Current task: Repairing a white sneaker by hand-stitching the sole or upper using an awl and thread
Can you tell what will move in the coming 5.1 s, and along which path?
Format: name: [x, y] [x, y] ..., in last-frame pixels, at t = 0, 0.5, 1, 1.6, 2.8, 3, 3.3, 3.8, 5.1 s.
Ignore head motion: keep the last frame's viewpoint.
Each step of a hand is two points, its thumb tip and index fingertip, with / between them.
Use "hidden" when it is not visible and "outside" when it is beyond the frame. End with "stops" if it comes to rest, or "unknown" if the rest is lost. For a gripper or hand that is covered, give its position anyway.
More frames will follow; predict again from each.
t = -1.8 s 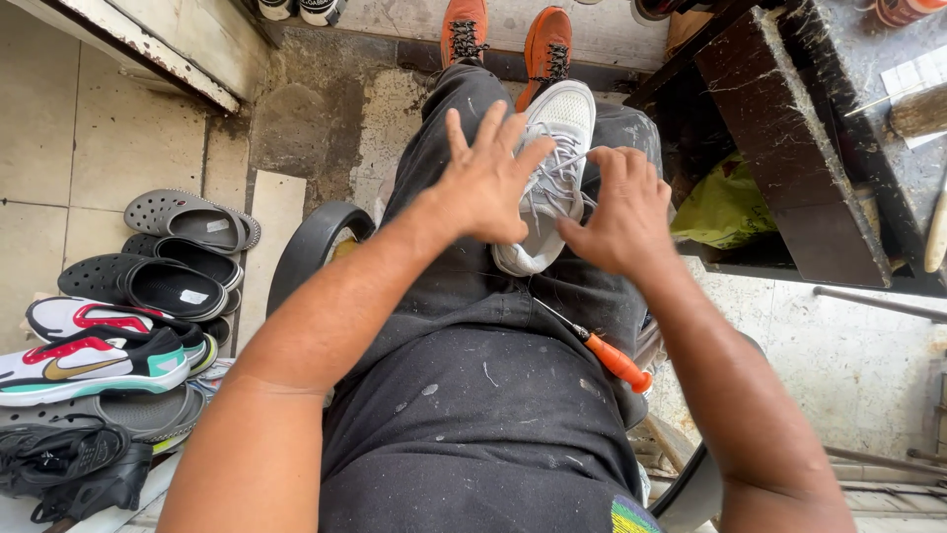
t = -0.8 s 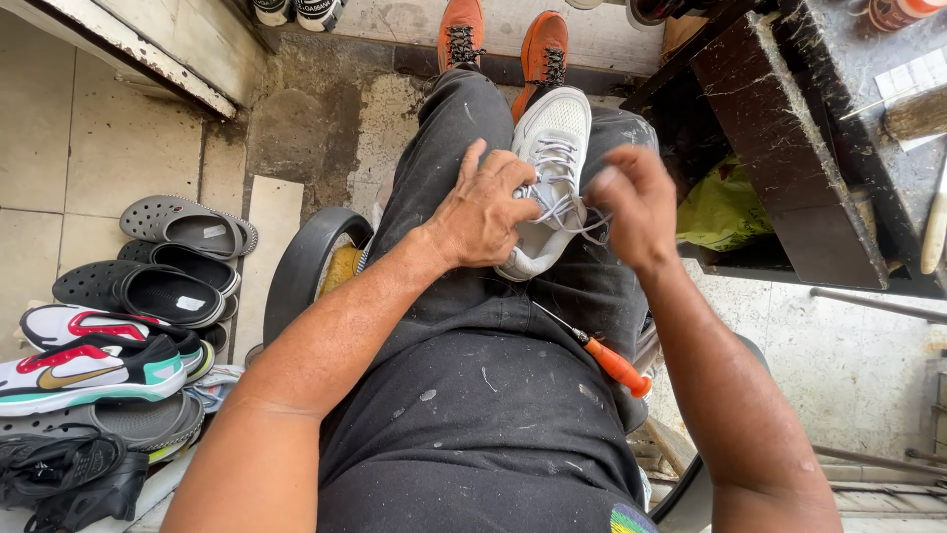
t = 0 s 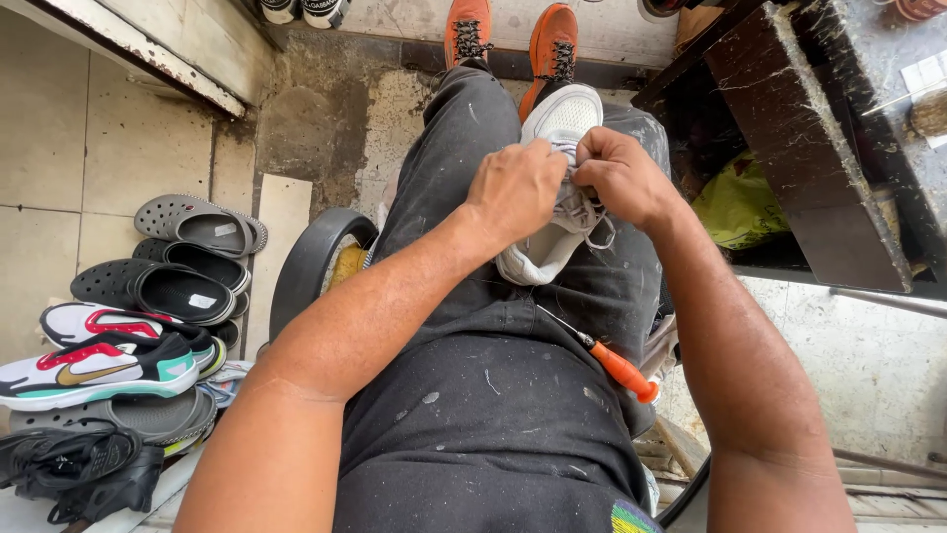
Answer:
white sneaker: [552, 187] [552, 186] [552, 186] [558, 183] [555, 173] [537, 170] [509, 162] [508, 164] [496, 107]
left hand: [547, 163]/[550, 182] [542, 161]/[558, 155] [552, 149]/[556, 145] [508, 197]/[533, 137] [508, 200]/[510, 185] [550, 172]/[564, 153] [535, 151]/[508, 151] [526, 173]/[498, 173] [504, 107]/[504, 120]
right hand: [580, 175]/[578, 168] [584, 182]/[578, 165] [591, 188]/[586, 172] [586, 220]/[622, 153] [605, 147]/[605, 140] [573, 163]/[577, 159] [559, 201]/[556, 193] [546, 217]/[553, 179] [565, 198]/[565, 165]

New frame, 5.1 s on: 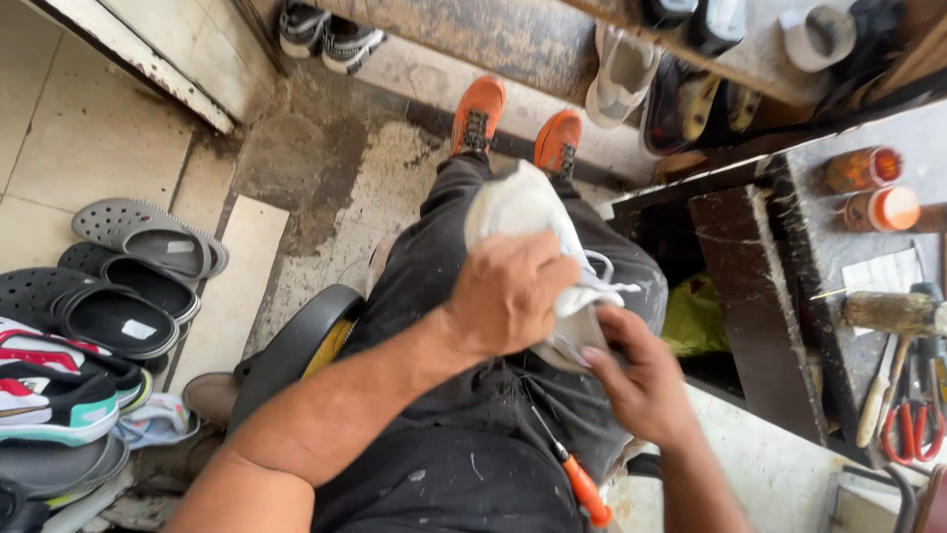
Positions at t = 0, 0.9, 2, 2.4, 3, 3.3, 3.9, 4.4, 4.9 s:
white sneaker: [539, 259] [523, 245] [549, 353] [563, 383] [567, 343] [565, 343] [568, 346] [557, 360] [537, 353]
orange-handled awl: [570, 465] [570, 465] [570, 465] [570, 465] [595, 502] [625, 491] [623, 484] [629, 489] [615, 486]
white insole: [574, 338] outside hidden hidden hidden hidden hidden hidden hidden
left hand: [553, 272]/[552, 286] [519, 263]/[524, 276] [571, 374]/[524, 368] [604, 429]/[625, 416] [599, 375]/[613, 357] [591, 372]/[607, 357] [599, 378]/[613, 362] [570, 396]/[589, 390] [542, 382]/[571, 369]
right hand: [585, 352]/[588, 320] [638, 63]/[639, 31] [598, 412]/[648, 367] [612, 443]/[639, 394] outside/[616, 506] outside/[655, 504] [640, 528]/[651, 497] outside/[649, 484] [630, 528]/[627, 480]

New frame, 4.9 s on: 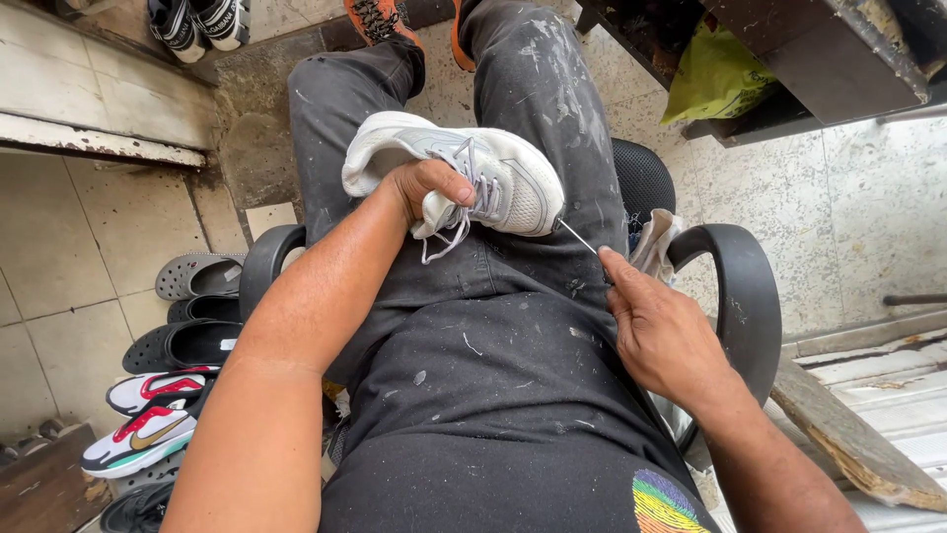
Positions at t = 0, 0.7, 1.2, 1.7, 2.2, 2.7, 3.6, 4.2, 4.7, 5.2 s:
white sneaker: [454, 175] [452, 178] [451, 176] [455, 176] [461, 180] [460, 179] [441, 168] [447, 175] [455, 169] [465, 122]
orange-handled awl: [617, 268] [620, 271] [611, 269] [614, 265] [627, 228] [613, 203] [598, 232] [619, 193] [596, 187] [613, 86]
left hand: [471, 201]/[508, 173] [470, 206]/[507, 179] [470, 205]/[507, 179] [480, 211]/[517, 179] [487, 207]/[470, 225] [510, 186]/[538, 164] [507, 187]/[532, 163] [508, 184]/[529, 183] [515, 188]/[541, 161] [509, 82]/[534, 81]
right hand: [607, 293]/[594, 249] [622, 292]/[609, 250] [613, 289]/[600, 248] [609, 282]/[598, 240] [627, 245]/[606, 212] [607, 222]/[573, 181] [582, 216]/[549, 175] [595, 192]/[587, 180] [572, 188]/[572, 190] [580, 95]/[588, 109]

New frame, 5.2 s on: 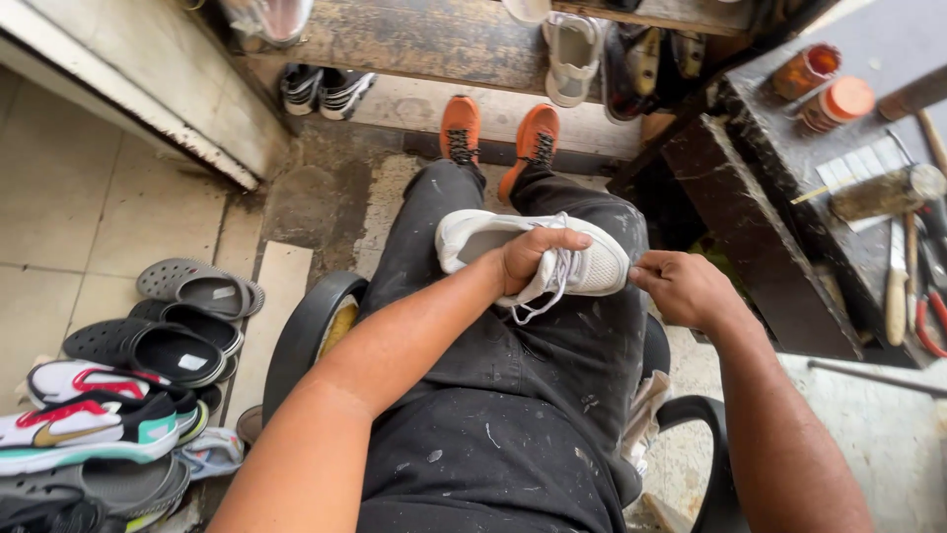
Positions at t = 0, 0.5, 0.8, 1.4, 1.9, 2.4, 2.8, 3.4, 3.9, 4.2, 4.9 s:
white sneaker: [533, 255] [534, 234] [534, 234] [534, 234] [534, 234] [534, 234] [534, 234] [535, 227] [537, 249] [541, 258] [540, 264]
orange-handled awl: [657, 272] [665, 275] [668, 277] [668, 277] [668, 277] [668, 277] [668, 277] [668, 277] [668, 277] [673, 279] [678, 303]
thin dark thread: hidden hidden hidden [410, 330] [422, 247] [493, 341] [480, 324] [491, 233] hidden hidden hidden
left hand: [590, 243]/[603, 248] [387, 294]/[389, 267] [372, 345]/[378, 321] [305, 318]/[307, 324] [217, 225]/[218, 229] [507, 360]/[509, 341] [431, 303]/[426, 283] [495, 244]/[495, 207] [586, 191]/[609, 241] [562, 224]/[597, 243] [582, 247]/[601, 256]
right hand: [636, 270]/[635, 281] [648, 267]/[683, 271] [597, 290]/[603, 264] [532, 345]/[518, 346] [630, 273]/[626, 279] [495, 344]/[507, 348] [519, 346]/[529, 353] [520, 226]/[564, 198] [590, 291]/[596, 266] [649, 273]/[646, 267] [647, 276]/[648, 281]

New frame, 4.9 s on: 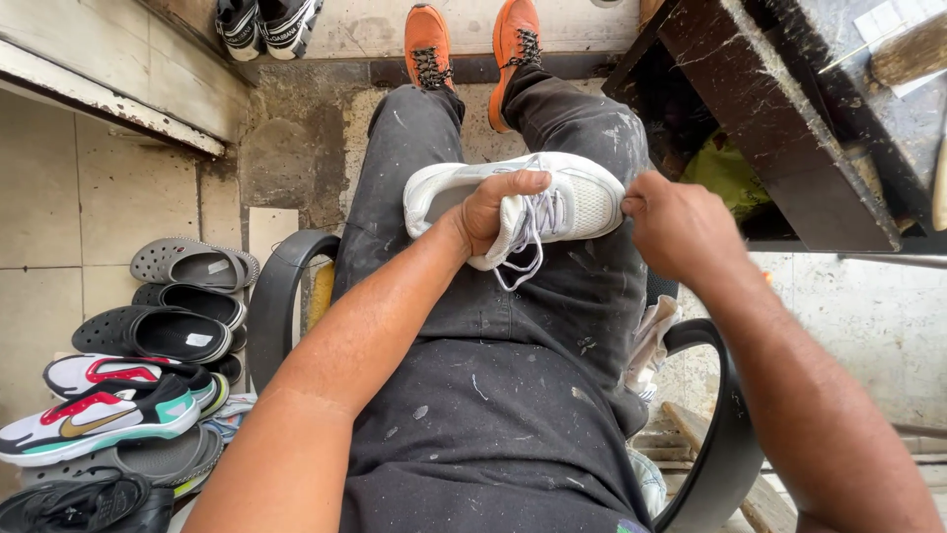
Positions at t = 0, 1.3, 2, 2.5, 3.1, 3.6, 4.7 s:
orange-handled awl: [673, 225] [660, 204] [774, 263] [688, 335] [690, 304] [690, 303] [697, 270]
left hand: [548, 179]/[575, 186] [536, 165]/[557, 178] [557, 178]/[562, 200] [546, 206]/[580, 185] [548, 190]/[581, 195] [546, 192]/[585, 189] [539, 214]/[573, 213]
right hand: [631, 201]/[635, 207] [624, 222]/[625, 179] [733, 268]/[749, 245] [680, 370]/[712, 318] [697, 327]/[698, 291] [694, 324]/[695, 290] [688, 288]/[660, 245]

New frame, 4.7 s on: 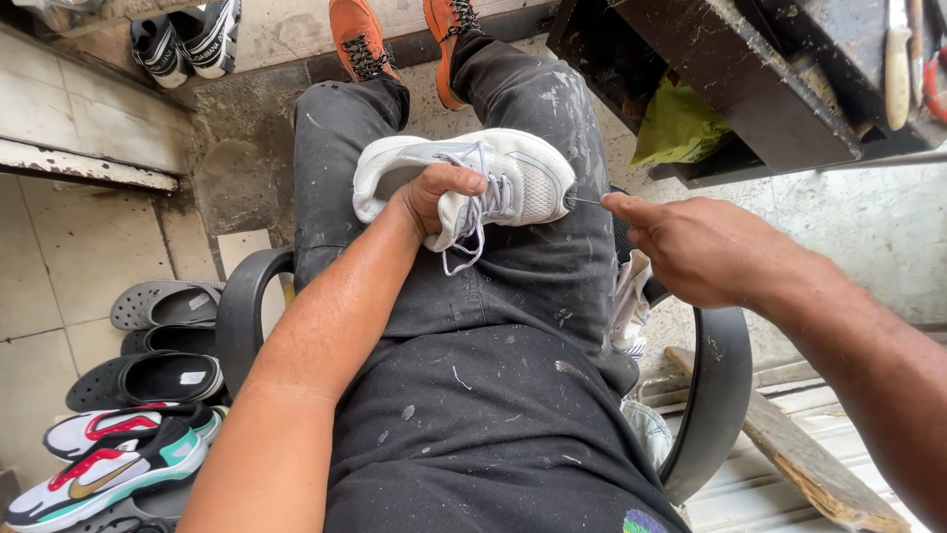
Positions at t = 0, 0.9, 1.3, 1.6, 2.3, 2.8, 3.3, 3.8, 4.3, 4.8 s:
white sneaker: [465, 182] [457, 181] [447, 175] [447, 171] [457, 181] [457, 168] [450, 155] [478, 150] [465, 156] [436, 161]
orange-handled awl: [644, 216] [626, 243] [606, 248] [604, 245] [618, 220] [632, 178] [633, 158] stops
thin dark thread: hidden hidden hidden hidden hidden hidden hidden hidden [443, 162] [352, 162]
left hand: [479, 189]/[516, 180] [499, 199]/[531, 176] [498, 196]/[527, 179] [500, 195]/[524, 183] [502, 193]/[530, 179] [498, 161]/[529, 158] [509, 108]/[520, 130] [412, 84]/[467, 142] [410, 158]/[411, 118] [244, 158]/[222, 126]
right hand: [635, 237]/[604, 197] [604, 219]/[570, 197] [587, 221]/[552, 202] [586, 218]/[553, 199] [582, 192]/[585, 215] [575, 162]/[590, 174] [570, 149]/[579, 153] [415, 172]/[454, 137] [509, 159]/[515, 134] [500, 158]/[507, 138]

